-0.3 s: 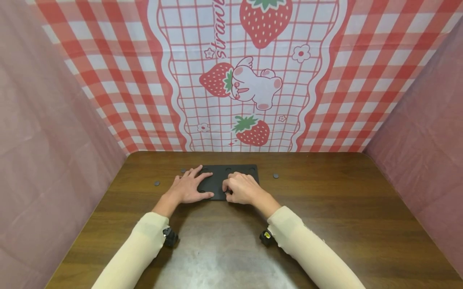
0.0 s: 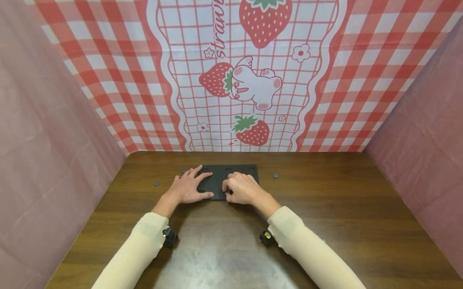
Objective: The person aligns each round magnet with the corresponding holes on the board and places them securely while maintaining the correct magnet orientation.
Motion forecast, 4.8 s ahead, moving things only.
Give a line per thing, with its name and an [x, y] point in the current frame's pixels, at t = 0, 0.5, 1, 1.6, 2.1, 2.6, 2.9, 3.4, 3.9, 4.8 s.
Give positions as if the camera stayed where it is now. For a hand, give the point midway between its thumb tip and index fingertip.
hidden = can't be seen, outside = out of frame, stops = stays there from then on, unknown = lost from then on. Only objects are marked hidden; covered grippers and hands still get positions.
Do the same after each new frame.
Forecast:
right hand: [230, 192] [230, 193] [231, 191] [236, 189] [240, 188] [245, 188] [248, 187] [254, 186] [258, 184] [268, 180]

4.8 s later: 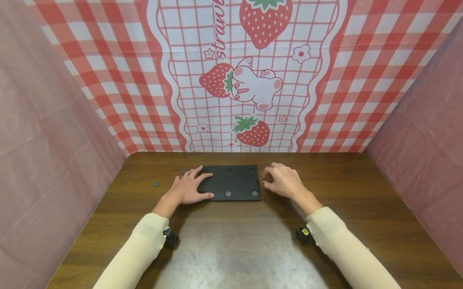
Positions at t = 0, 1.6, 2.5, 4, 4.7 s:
right hand: [269, 181] [277, 174] [278, 175] [279, 177] [281, 178]

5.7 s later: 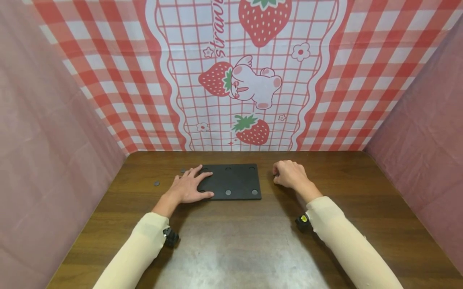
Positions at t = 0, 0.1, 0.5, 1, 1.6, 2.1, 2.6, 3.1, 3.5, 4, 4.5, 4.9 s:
small round gray magnet: [276, 175] [276, 175] [275, 173] [272, 170] [268, 170] [264, 168] [260, 167] [256, 166] [254, 167] stops
right hand: [280, 176] [280, 176] [279, 174] [275, 171] [273, 170] [268, 168] [264, 167] [259, 166] [257, 167] stops

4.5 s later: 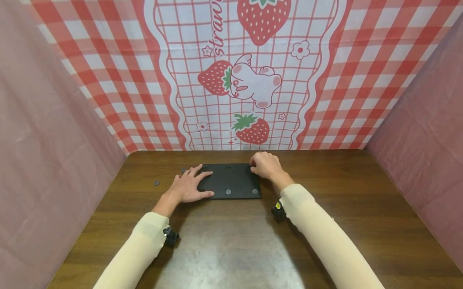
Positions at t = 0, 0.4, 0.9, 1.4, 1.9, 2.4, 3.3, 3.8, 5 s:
right hand: [255, 166] [255, 166] [254, 166] [254, 165] [254, 164] [255, 169] [253, 176] [251, 181] [250, 185]

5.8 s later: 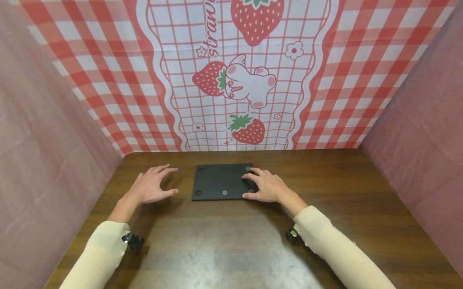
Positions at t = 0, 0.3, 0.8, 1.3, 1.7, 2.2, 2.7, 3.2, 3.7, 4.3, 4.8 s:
small round gray magnet: hidden hidden [168, 194] [168, 194] [169, 195] [169, 195] [170, 194] [170, 194] [168, 190] [172, 189] [178, 188]
left hand: [183, 179] [182, 186] [179, 193] [176, 197] [177, 197] [176, 196] [175, 196] [174, 196] [174, 192] [178, 191] [183, 190]

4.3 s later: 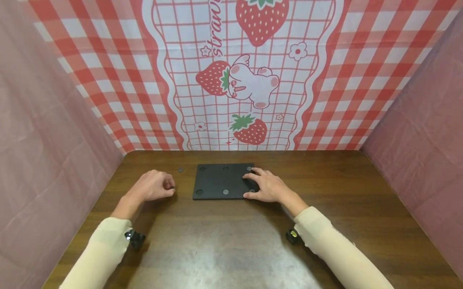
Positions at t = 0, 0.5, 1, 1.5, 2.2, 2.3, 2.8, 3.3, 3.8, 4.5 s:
small round gray magnet: [173, 188] [179, 186] [183, 185] [188, 184] [195, 186] [196, 186] [199, 190] stops
left hand: [179, 189] [184, 188] [189, 187] [193, 186] [202, 187] [202, 188] [205, 190] [205, 191] [206, 192] [204, 188]

